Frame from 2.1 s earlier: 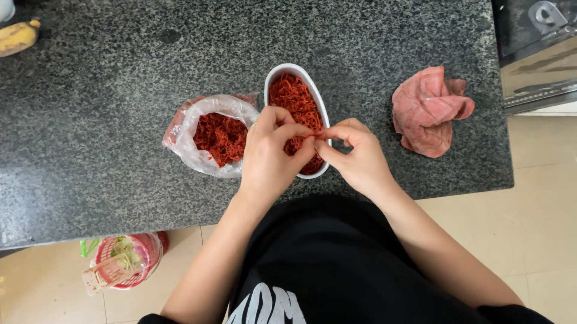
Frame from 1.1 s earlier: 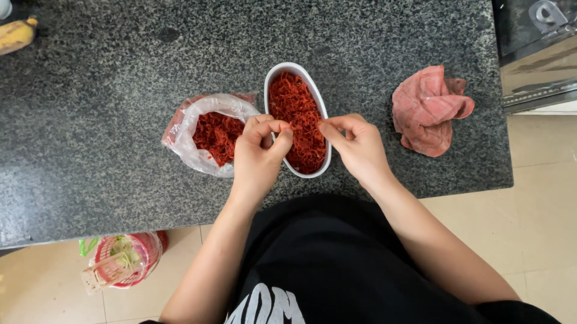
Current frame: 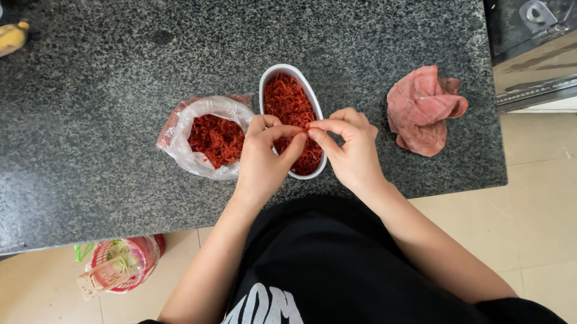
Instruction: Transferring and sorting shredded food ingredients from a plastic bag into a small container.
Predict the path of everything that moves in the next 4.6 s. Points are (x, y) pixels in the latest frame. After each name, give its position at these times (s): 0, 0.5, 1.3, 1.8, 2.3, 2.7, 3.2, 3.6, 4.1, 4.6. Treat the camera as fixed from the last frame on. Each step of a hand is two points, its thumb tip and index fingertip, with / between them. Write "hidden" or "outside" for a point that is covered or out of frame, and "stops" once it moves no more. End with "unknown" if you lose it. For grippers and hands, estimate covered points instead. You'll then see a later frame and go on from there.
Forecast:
piece of red shredded food: hidden hidden hidden hidden (306, 130) (304, 130) (313, 130) (315, 125) (317, 126) (311, 127)
left hand: (303, 140)/(298, 131) (295, 137)/(293, 135) (285, 133)/(288, 126) (288, 139)/(290, 133) (285, 140)/(284, 130) (302, 141)/(298, 135) (301, 144)/(302, 136) (300, 136)/(301, 138) (306, 147)/(303, 140) (301, 142)/(299, 137)
right hand: (312, 133)/(313, 125) (315, 132)/(314, 126) (305, 134)/(310, 126) (303, 153)/(306, 143) (314, 135)/(316, 130) (313, 132)/(307, 132) (323, 128)/(315, 127) (325, 125)/(318, 125) (326, 126)/(319, 125) (321, 127)/(314, 126)

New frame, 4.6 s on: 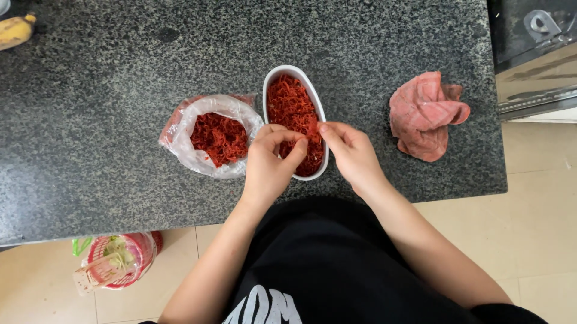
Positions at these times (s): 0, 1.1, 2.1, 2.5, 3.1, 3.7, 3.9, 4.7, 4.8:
piece of red shredded food: (314, 129) (309, 134) (314, 131) (307, 136) stops
left hand: (304, 144)/(302, 139) (303, 145)/(299, 139) (304, 138)/(300, 133) (301, 141)/(298, 139) (297, 142)/(296, 137) (302, 143)/(299, 141) (290, 135)/(295, 134) (297, 138)/(296, 135) (299, 140)/(298, 137)
right hand: (323, 129)/(317, 128) (316, 138)/(317, 137) (325, 137)/(322, 136) (313, 145)/(313, 129) (310, 140)/(312, 129) stops

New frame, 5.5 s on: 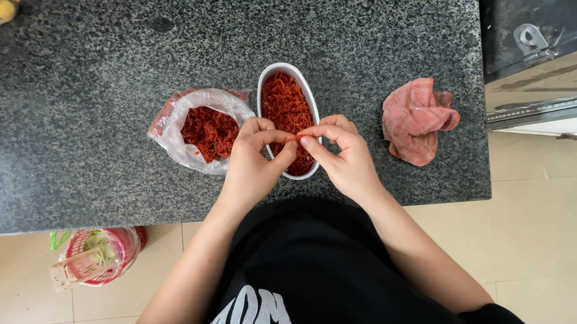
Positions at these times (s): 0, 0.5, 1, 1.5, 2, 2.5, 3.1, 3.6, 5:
piece of red shredded food: (298, 138) (302, 141) (302, 142) (303, 136) (303, 137) (304, 142) (300, 131) stops
left hand: (293, 147)/(290, 139) (299, 148)/(293, 142) (298, 152)/(291, 144) (292, 141)/(287, 136) (299, 146)/(294, 137) (301, 150)/(295, 140) (281, 135)/(277, 130) (282, 129)/(284, 123) (290, 133)/(288, 127)
right hand: (305, 143)/(305, 134) (305, 147)/(309, 139) (312, 143)/(305, 142) (316, 138)/(312, 133) (309, 142)/(310, 133) (309, 146)/(310, 138) (327, 125)/(321, 123) (312, 130)/(308, 125) (307, 136)/(308, 127)

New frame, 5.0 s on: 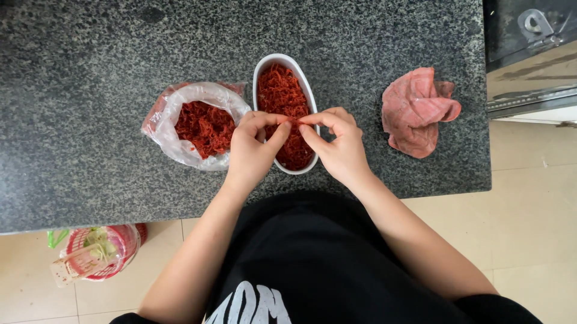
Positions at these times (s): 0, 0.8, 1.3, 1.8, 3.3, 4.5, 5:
piece of red shredded food: hidden hidden hidden hidden hidden (194, 120) (182, 131)
left hand: (286, 128)/(284, 121) (295, 137)/(289, 127) (295, 130)/(292, 123) (283, 125)/(281, 117) (272, 152)/(265, 143) (197, 126)/(190, 127) (183, 126)/(179, 124)
right hand: (304, 130)/(305, 121) (301, 134)/(305, 126) (316, 121)/(308, 118) (327, 112)/(320, 109) (327, 126)/(336, 104) (325, 126)/(328, 114) (315, 125)/(317, 114)

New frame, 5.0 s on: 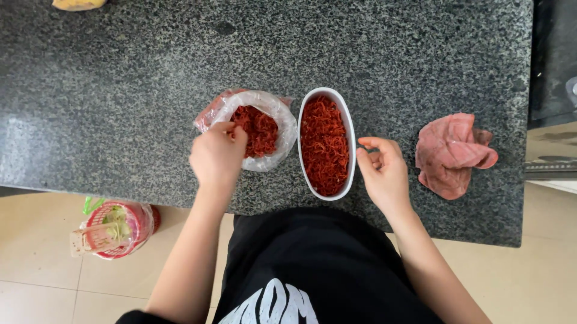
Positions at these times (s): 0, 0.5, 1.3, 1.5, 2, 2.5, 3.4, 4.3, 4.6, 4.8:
piece of red shredded food: (234, 133) (317, 137) (341, 151) (336, 142) (340, 153) (345, 155) hidden hidden hidden hidden
left hand: (237, 130)/(233, 127) (307, 148)/(312, 147) (336, 156)/(333, 148) (322, 139)/(324, 141) (330, 153)/(328, 153) (263, 134)/(253, 135) (336, 164)/(333, 161) (341, 164)/(337, 156) (343, 166)/(340, 160) (340, 164)/(336, 161)
right hand: (358, 151)/(361, 142) (339, 153)/(335, 145) (343, 159)/(346, 153) (350, 156)/(350, 152) (352, 154)/(346, 153) (355, 153)/(349, 152) (359, 150)/(353, 150) (357, 154)/(351, 155) (355, 155)/(350, 155) (359, 151)/(355, 150)

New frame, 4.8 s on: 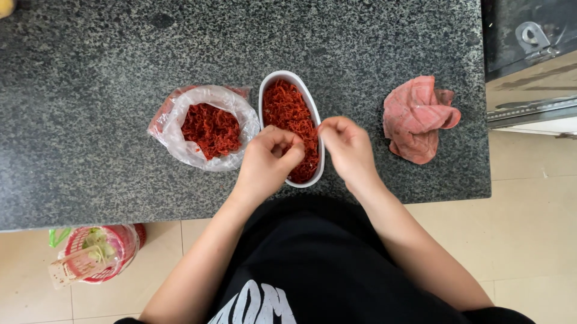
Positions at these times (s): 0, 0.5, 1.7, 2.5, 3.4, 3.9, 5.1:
piece of red shredded food: hidden hidden (195, 139) (289, 138) (289, 133) (282, 128) (274, 130)
left hand: (301, 148)/(298, 145) (291, 150)/(286, 144) (200, 136)/(194, 135) (279, 144)/(288, 149) (289, 142)/(290, 135) (272, 130)/(281, 129) (268, 135)/(276, 132)
right hand: (322, 129)/(319, 129) (312, 144)/(308, 136) (312, 147)/(312, 138) (303, 137)/(299, 138) (302, 138)/(300, 135) (303, 138)/(307, 133) (321, 128)/(314, 127)

